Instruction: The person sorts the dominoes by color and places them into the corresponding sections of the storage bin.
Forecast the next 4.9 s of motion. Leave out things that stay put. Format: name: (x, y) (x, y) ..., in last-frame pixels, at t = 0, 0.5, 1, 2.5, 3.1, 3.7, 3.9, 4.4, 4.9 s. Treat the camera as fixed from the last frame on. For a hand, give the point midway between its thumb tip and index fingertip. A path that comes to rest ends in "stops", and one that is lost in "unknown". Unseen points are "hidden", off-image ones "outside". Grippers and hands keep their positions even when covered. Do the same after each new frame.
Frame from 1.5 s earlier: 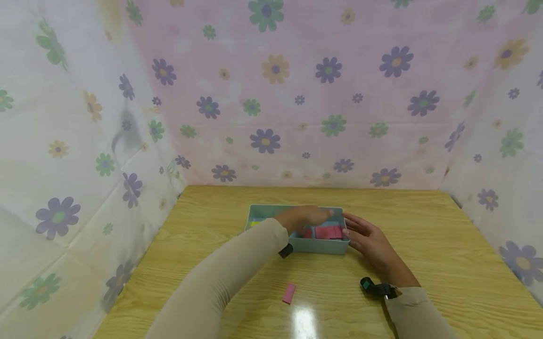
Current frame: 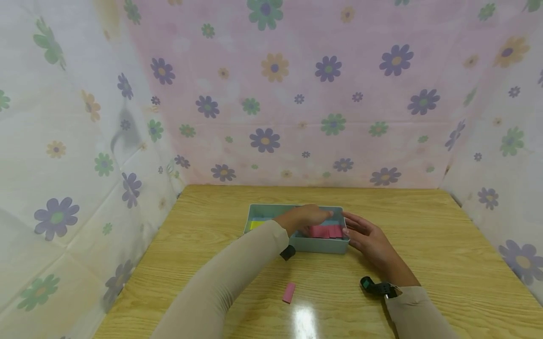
pink domino: (289, 293) (289, 293) (289, 293) (289, 295) (290, 278) (292, 270) (293, 271) (294, 269) (299, 262)
left hand: (333, 215) (332, 215) (326, 217) (297, 286) (296, 272) (298, 275) (298, 275) (299, 273) (302, 262)

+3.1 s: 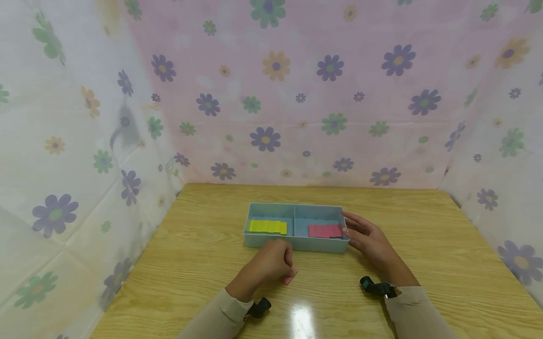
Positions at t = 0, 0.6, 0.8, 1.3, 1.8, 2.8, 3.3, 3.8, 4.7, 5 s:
pink domino: (290, 278) (292, 269) (292, 270) (294, 269) (299, 261) (303, 238) (303, 223) stops
left hand: (296, 271) (298, 274) (298, 274) (299, 273) (302, 261) (310, 235) (308, 222) (311, 219) stops

